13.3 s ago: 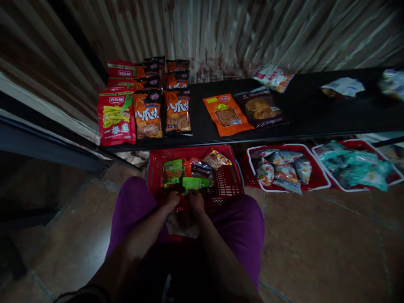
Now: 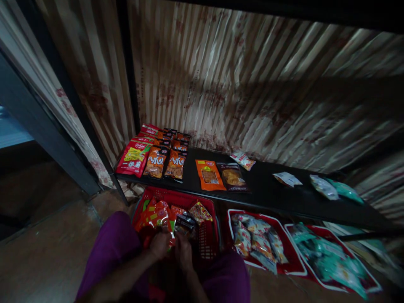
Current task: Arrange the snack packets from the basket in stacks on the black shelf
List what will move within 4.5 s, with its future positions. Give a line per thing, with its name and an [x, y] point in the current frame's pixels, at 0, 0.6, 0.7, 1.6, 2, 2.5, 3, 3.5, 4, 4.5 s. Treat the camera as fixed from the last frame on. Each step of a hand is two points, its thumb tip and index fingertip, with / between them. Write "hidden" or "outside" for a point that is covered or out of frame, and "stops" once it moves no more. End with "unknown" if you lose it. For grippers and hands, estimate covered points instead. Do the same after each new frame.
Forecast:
orange snack stick packet: [210, 175] [210, 177] [209, 180] [201, 190] [198, 198] [203, 209] [196, 213] [189, 208] [191, 198] [202, 198]
left hand: [168, 238]/[173, 241] [203, 198]/[205, 189] [201, 198]/[202, 191] [193, 202]/[192, 201] [191, 206]/[189, 205] [190, 226]/[189, 220] [183, 211]/[182, 207] [179, 187]/[179, 190] [181, 176]/[181, 178] [189, 218]/[187, 218]
right hand: [182, 235]/[176, 227] [207, 198]/[208, 189] [206, 201]/[206, 192] unknown

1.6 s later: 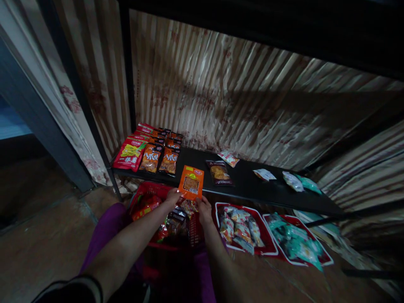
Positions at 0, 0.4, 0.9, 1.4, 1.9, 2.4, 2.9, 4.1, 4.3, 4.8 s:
orange snack stick packet: [191, 183] [188, 190] [193, 200] [186, 204] [180, 199] [182, 190] [192, 190] [187, 189] [185, 192] [180, 195]
left hand: [184, 192]/[184, 192] [183, 195]/[181, 194] [181, 210]/[180, 206] [175, 195]/[175, 193] [172, 177]/[172, 179] [174, 168]/[174, 170] [181, 203]/[178, 204] [183, 194]/[185, 189] [177, 190]/[186, 194] [175, 193]/[179, 195]

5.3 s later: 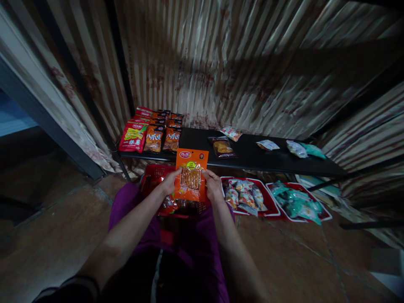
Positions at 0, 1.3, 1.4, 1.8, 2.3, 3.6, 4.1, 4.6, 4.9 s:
orange snack stick packet: [191, 175] [193, 166] [194, 162] [200, 149] [199, 133] [193, 129] stops
left hand: [183, 168]/[189, 171] [187, 162]/[187, 163] [188, 158]/[187, 159] [195, 148]/[194, 146] [195, 141]/[192, 132] [191, 139]/[191, 133] stops
right hand: [202, 171]/[201, 171] [202, 176]/[202, 174] [203, 173]/[202, 172] [206, 160]/[207, 158] [204, 142]/[205, 141] [198, 136]/[198, 133] unknown

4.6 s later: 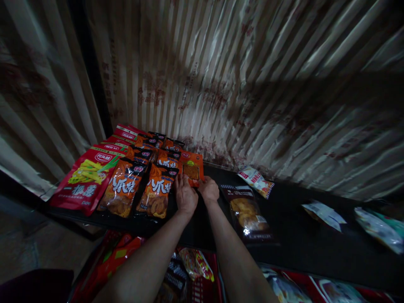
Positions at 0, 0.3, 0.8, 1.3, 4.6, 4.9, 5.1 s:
orange snack stick packet: [191, 169] [193, 169] [196, 171] [194, 181] [180, 208] stops
left hand: [188, 188]/[187, 176] [188, 188]/[187, 177] [189, 189]/[187, 177] [189, 198]/[190, 185] outside outside outside
right hand: [200, 181]/[199, 179] [201, 181]/[202, 181] [203, 184]/[205, 179] [201, 261]/[197, 247] outside outside outside

